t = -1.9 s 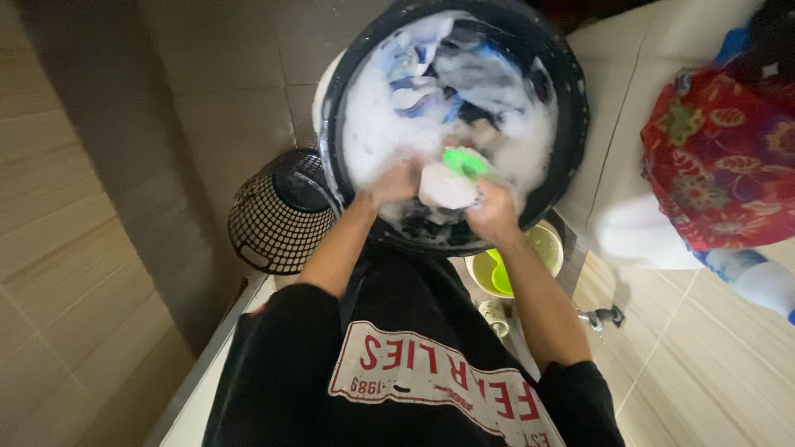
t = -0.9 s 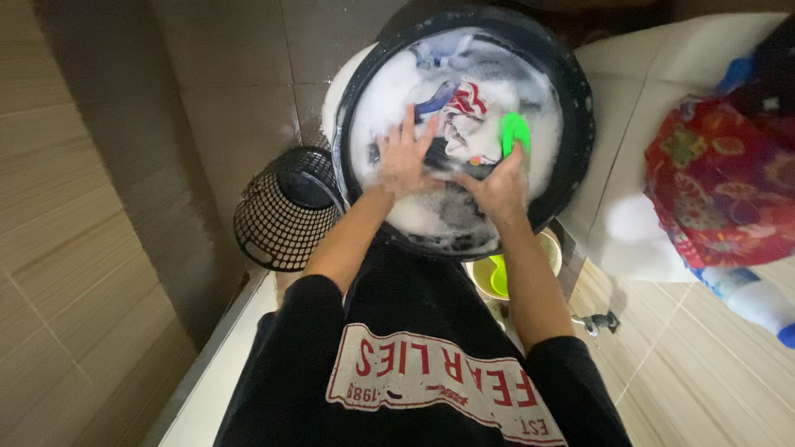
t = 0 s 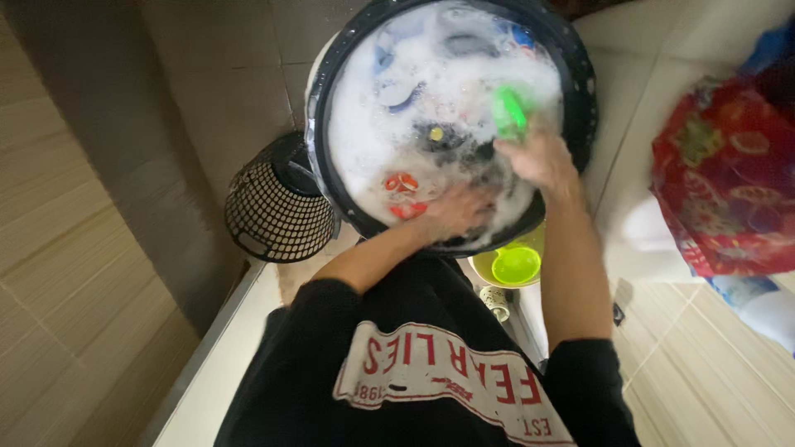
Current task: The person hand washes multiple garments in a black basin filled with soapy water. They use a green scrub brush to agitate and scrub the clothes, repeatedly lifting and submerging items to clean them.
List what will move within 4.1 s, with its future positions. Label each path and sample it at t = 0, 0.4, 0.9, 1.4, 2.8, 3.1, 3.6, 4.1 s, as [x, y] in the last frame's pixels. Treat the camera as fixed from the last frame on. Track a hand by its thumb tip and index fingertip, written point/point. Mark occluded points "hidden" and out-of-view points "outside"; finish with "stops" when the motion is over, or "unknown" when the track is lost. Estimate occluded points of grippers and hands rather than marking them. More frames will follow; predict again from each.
green scrub brush: [509, 112] [514, 156] [524, 141] hidden hidden [498, 137] [541, 160] [499, 125]
dark garment with small prints: [442, 139] [431, 129] [423, 132] [421, 114] [469, 113] stops
teal garment with dark trim: hidden hidden hidden hidden hidden [470, 135] [454, 196] [424, 114]
left hand: [480, 213]/[492, 200] [462, 175]/[472, 165] [386, 163]/[390, 115] [417, 149]/[414, 88] [445, 141]/[430, 96] [430, 162]/[410, 110] [408, 163]/[409, 143] [419, 135]/[393, 114]
right hand: [495, 141]/[522, 114] [502, 170]/[507, 168] [474, 171]/[517, 145] [420, 151]/[437, 110] [485, 142]/[503, 140] [463, 164]/[474, 152] [491, 215]/[491, 181] [473, 146]/[476, 148]

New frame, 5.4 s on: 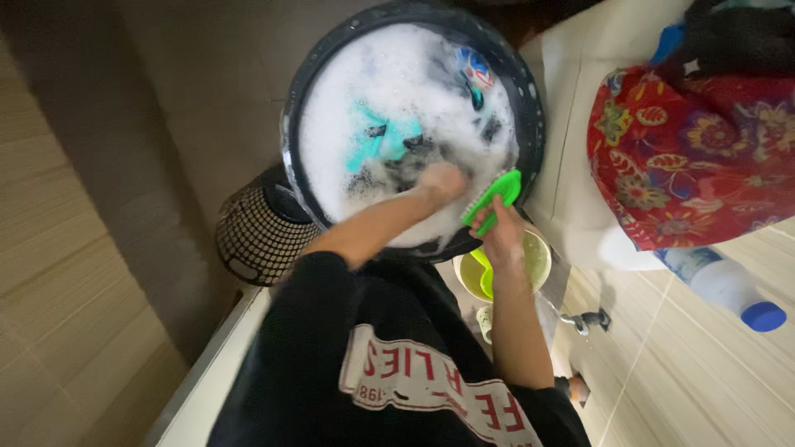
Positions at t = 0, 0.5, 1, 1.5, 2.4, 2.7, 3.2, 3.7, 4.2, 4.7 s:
green scrub brush: [494, 201] [460, 168] [464, 152] [471, 130] [525, 176] [502, 167] [473, 145] [479, 143] [486, 180] [451, 144]
dark garment with small prints: [410, 161] [348, 144] hidden hidden hidden hidden hidden hidden hidden hidden
teal garment with dark trim: [380, 137] [380, 137] [380, 137] [380, 137] [380, 137] [380, 137] [422, 136] [416, 140] [404, 147] [404, 147]
orange-red garment: hidden [406, 180] [415, 175] [351, 112] stops
orange-red garment: hidden hidden hidden hidden [470, 211] [423, 214] [407, 175] [401, 180] [396, 185] [396, 185]
left hand: [457, 188]/[460, 181] [388, 201]/[372, 129] [400, 160]/[394, 131] [438, 210]/[443, 201] [466, 212]/[464, 203] [417, 202]/[409, 187] [393, 177]/[394, 119] [410, 148]/[407, 132] [453, 172]/[443, 166] [423, 201]/[422, 191]
right hand: [497, 198]/[489, 204] [419, 199]/[452, 166] [434, 177]/[445, 160] [440, 160]/[448, 158] [504, 189]/[507, 182] [484, 182]/[484, 180] [457, 145]/[462, 146] [476, 149]/[470, 160] [487, 178]/[483, 180] [442, 174]/[447, 153]

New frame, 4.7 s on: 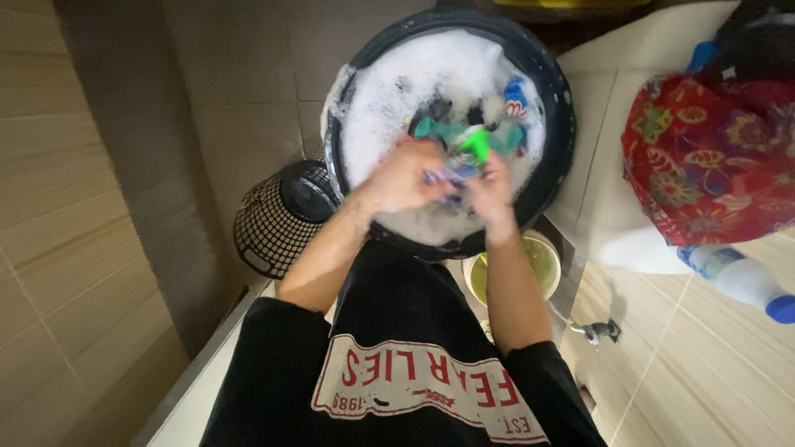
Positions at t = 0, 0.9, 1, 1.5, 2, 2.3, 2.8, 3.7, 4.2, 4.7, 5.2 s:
green scrub brush: [475, 145] [469, 145] [468, 145] [465, 144] [527, 133] [505, 159] [564, 116] [494, 159] [474, 154] [447, 148] [547, 157]
multicolored patterned garment: [452, 174] [440, 153] [442, 148] [440, 165] [474, 164] [486, 134] [501, 138] [437, 145] [423, 136] [424, 144] hidden
left hand: [449, 195]/[447, 186] [423, 149]/[423, 141] [426, 143]/[428, 137] [432, 135]/[459, 135] [453, 132]/[484, 131] [470, 144]/[486, 119] [474, 169]/[480, 133] [417, 169]/[414, 121] [419, 158]/[414, 129] [445, 204]/[433, 173] [449, 154]/[437, 120]
right hand: [464, 173]/[470, 153] [455, 158]/[467, 152] [461, 153]/[468, 150] [465, 150]/[472, 153] [513, 144]/[520, 155] [468, 181]/[494, 160] [551, 121]/[556, 111] [460, 174]/[492, 157] [457, 181]/[464, 169] [419, 169]/[438, 156] [501, 164]/[547, 155]

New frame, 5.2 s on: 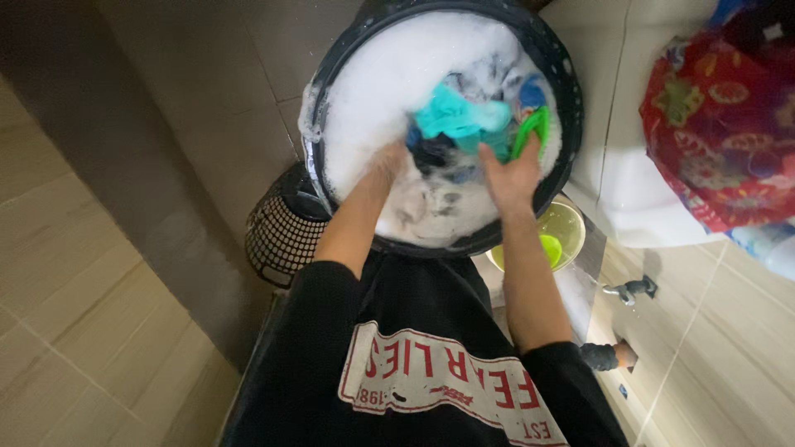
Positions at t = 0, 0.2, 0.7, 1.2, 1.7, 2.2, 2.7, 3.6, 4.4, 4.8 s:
green scrub brush: [532, 130] [508, 117] [539, 136] [459, 131] [449, 148] [434, 174] [570, 77] [603, 30] [548, 129] [517, 142]
teal garment with dark trim: [460, 118] [460, 118] [468, 156] [413, 140] [402, 145] [436, 150] [463, 154] [473, 79] [439, 127] [432, 146]
left hand: [426, 144]/[407, 108] [414, 148]/[404, 121] [412, 132]/[416, 122] [392, 145]/[383, 139] [386, 146]/[398, 138] [408, 147]/[444, 132] [474, 150]/[495, 121] [416, 28]/[428, 15] [385, 176]/[376, 156] [377, 152]/[342, 148]
right hand: [482, 147]/[531, 128] [472, 126]/[502, 109] [515, 155]/[524, 147] [453, 128]/[455, 126] [464, 123]/[465, 121] [453, 166]/[460, 151] [496, 149]/[533, 100] [577, 81]/[600, 49] [536, 152]/[545, 137] [504, 145]/[509, 142]

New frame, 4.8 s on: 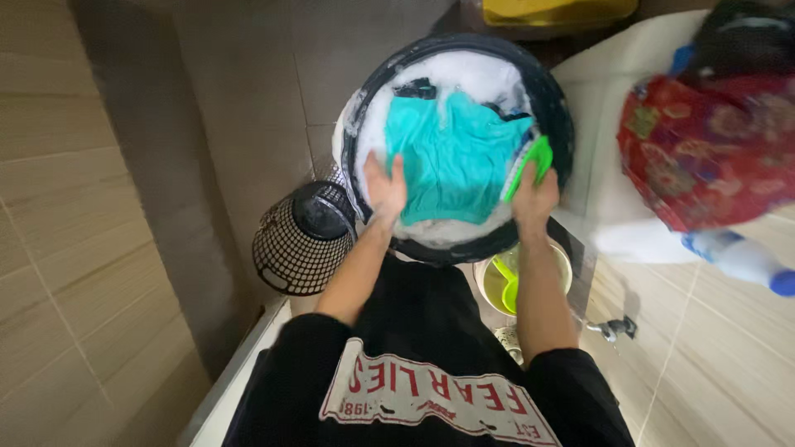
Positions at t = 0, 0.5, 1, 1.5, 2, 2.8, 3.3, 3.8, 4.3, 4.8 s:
green scrub brush: [530, 165] [524, 169] [522, 165] [519, 162] [508, 167] [477, 149] [512, 165] [471, 167] [497, 179] [544, 208]
teal garment with dark trim: [453, 159] [448, 183] [452, 183] [453, 183] [451, 181] [447, 180] [451, 181] [446, 177] [464, 190] [463, 178]
left hand: [402, 157]/[370, 150] [380, 164]/[385, 184] [380, 174]/[386, 189] [386, 175]/[393, 190] [386, 180]/[394, 193] [386, 180]/[395, 184] [385, 177]/[392, 187] [419, 169]/[404, 165] [459, 232]/[458, 222] [455, 215]/[453, 216]
right hand: [518, 166]/[523, 165] [509, 165]/[519, 173] [513, 165]/[526, 174] [505, 170]/[516, 174] [478, 176]/[492, 174] [459, 159]/[480, 158] [493, 171]/[510, 167] [438, 182]/[476, 169] [491, 194]/[494, 184] [539, 209]/[540, 201]

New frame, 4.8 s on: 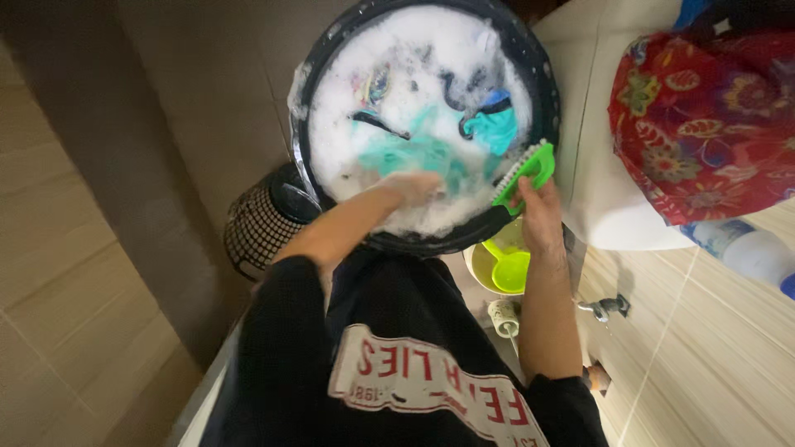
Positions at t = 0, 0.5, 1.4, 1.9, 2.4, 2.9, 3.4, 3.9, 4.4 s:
green scrub brush: [527, 175] [495, 135] [526, 120] [523, 142] [510, 159] [496, 178] [589, 165] [550, 114] [460, 117]
teal garment with dark trim: [441, 147] [398, 86] [398, 86] hidden hidden hidden hidden hidden hidden
blue cartoon-print garment: [496, 99] [496, 99] [478, 153] [451, 108] [451, 108] [451, 108] hidden hidden hidden
black garment with orange patch: hidden hidden hidden hidden hidden [439, 172] [475, 174] [445, 142] [430, 141]
small black-grey garment: hidden [415, 164] [417, 159] [416, 132] [416, 62] stops
left hand: [434, 188]/[433, 189] [363, 131]/[386, 101] [420, 204]/[433, 196] [407, 147]/[404, 131] [395, 163]/[405, 112] [413, 178]/[428, 121] [445, 179]/[452, 144] [415, 137]/[399, 83] [400, 150]/[402, 121]
right hand: [522, 177]/[523, 169] [456, 161]/[492, 139] [483, 159]/[496, 132] [491, 157]/[499, 154] [421, 180]/[445, 166] [465, 198]/[471, 179] [528, 214]/[540, 177] [497, 139]/[525, 130] [446, 131]/[468, 123]

